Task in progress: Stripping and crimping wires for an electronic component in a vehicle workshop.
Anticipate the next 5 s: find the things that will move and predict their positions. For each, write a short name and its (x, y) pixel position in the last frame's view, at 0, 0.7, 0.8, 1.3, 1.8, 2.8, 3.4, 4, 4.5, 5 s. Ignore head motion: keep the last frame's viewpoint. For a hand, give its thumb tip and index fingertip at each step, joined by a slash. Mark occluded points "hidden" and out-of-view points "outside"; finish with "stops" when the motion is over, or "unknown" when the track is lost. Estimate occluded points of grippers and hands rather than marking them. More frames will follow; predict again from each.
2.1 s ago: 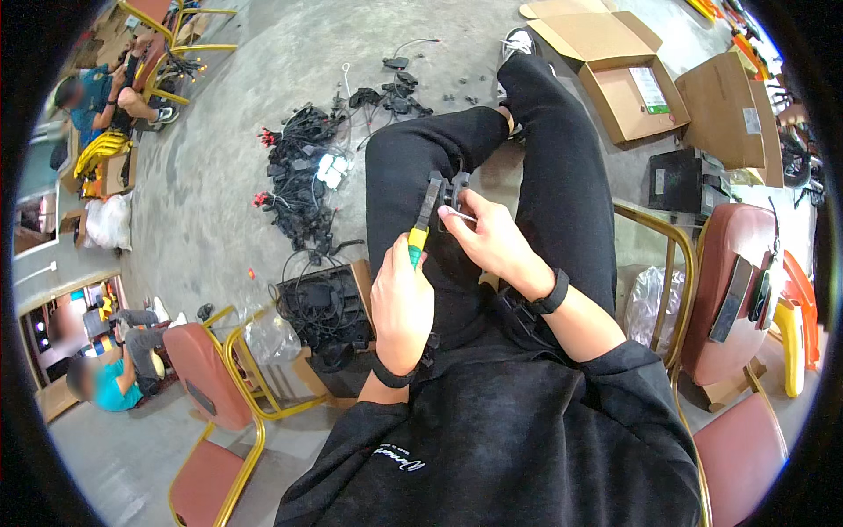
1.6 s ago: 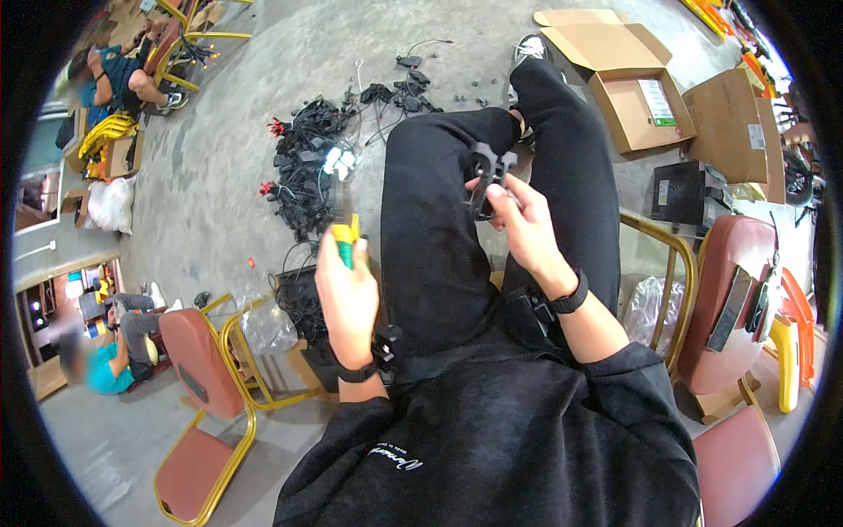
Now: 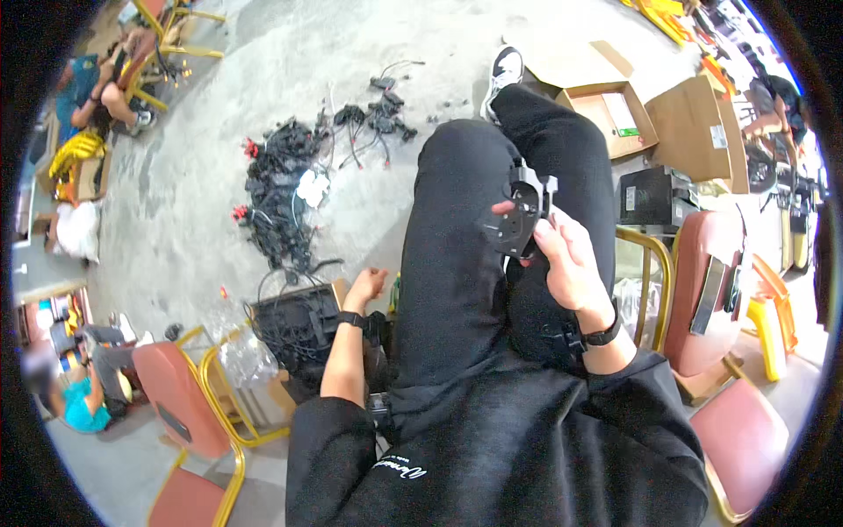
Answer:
black lever housing with cable: (523, 213) (564, 254) (539, 244) (460, 119) (436, 45) (431, 105) (434, 100) (428, 107) stops
silver hex key: hidden (584, 260) (562, 251) (501, 137) (466, 47) (453, 108) (457, 108) (451, 114) (452, 116) (449, 121)
left hand: (388, 267)/(386, 279) (540, 290)/(577, 263) (521, 273)/(557, 257) (450, 139)/(446, 117) (706, 277)/(614, 331) outside unknown
right hand: (540, 219)/(508, 205) (560, 270)/(542, 251) (540, 262)/(525, 249) (481, 147)/(475, 130) (456, 45)/(433, 55) (444, 113)/(453, 107) (449, 115)/(455, 103) (444, 123)/(453, 111) stops

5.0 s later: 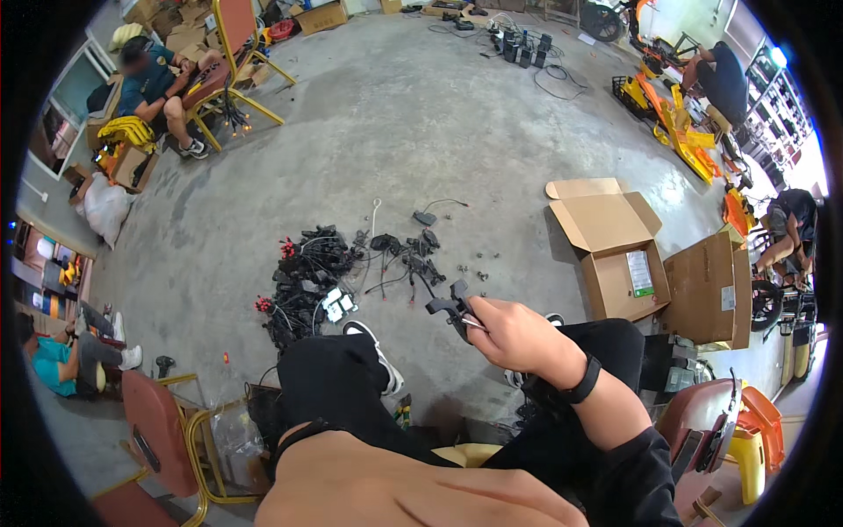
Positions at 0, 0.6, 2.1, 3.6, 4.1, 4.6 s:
black lever housing with cable: (456, 310) (470, 299) (477, 288) (478, 281) stops
silver hex key: (473, 321) (486, 305) (514, 295) (531, 304) (529, 309) (530, 311)
left hand: outside (405, 488)/(437, 449) (470, 298)/(472, 277) (468, 296)/(463, 280) (470, 299)/(462, 286) (463, 282)/(468, 277)
right hand: (472, 328)/(477, 317) (478, 314)/(488, 310) (487, 285)/(472, 295) (485, 290)/(494, 283) stops

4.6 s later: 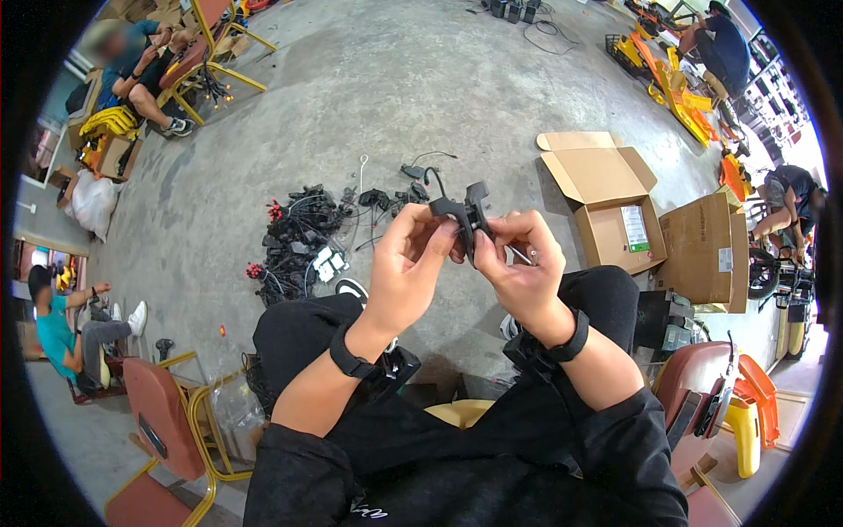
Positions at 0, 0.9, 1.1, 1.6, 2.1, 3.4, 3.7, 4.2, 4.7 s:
black lever housing with cable: (466, 223) (431, 236) (433, 236) (428, 230) (426, 225) (523, 199) (526, 207) (572, 206) (572, 194)
silver hex key: (522, 256) (484, 278) (479, 276) (475, 262) (469, 262) (551, 249) (560, 260) (606, 252) (613, 248)
left hand: (450, 225)/(455, 221) (433, 230)/(449, 228) (429, 214)/(444, 214) (418, 202)/(432, 210) (420, 205)/(429, 207) (322, 186)/(320, 200) (300, 190)/(300, 196) (363, 293)/(353, 291) (361, 286)/(357, 290)
right hand: (473, 237)/(490, 224) (444, 263)/(450, 238) (447, 260)/(451, 243) (451, 261)/(450, 246) (448, 275)/(441, 257) (501, 205)/(507, 179) (508, 214)/(514, 187) (578, 203)/(572, 189) (586, 176)/(572, 173)

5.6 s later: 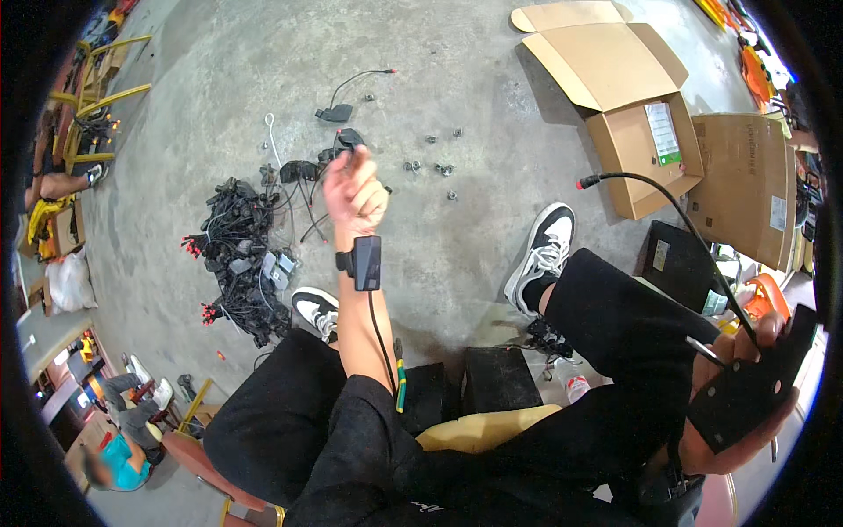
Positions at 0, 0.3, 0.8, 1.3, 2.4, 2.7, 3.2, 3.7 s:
black lever housing with cable: (751, 386) (752, 400) (745, 407) (668, 370) (371, 491) (408, 525) outside (406, 507)
silver hex key: (706, 352) (710, 365) (695, 374) hidden (483, 497) outside outside (486, 520)
small metal spring: (412, 166) (412, 166) (432, 170) (421, 157) (319, 515) (314, 522) (355, 512) (366, 505)
left hand: (340, 163)/(350, 164) (395, 180)/(400, 187) (432, 175)/(433, 162) (422, 166)/(416, 160) (322, 511)/(299, 487) (305, 516)/(307, 500) (347, 515)/(344, 491) (363, 498)/(345, 492)
right hand: (786, 399)/(764, 317) (786, 406)/(768, 349) (777, 415)/(760, 355) (656, 414)/(665, 329) (380, 506)/(377, 477) outside/(374, 512) outside/(377, 517) outside/(386, 473)

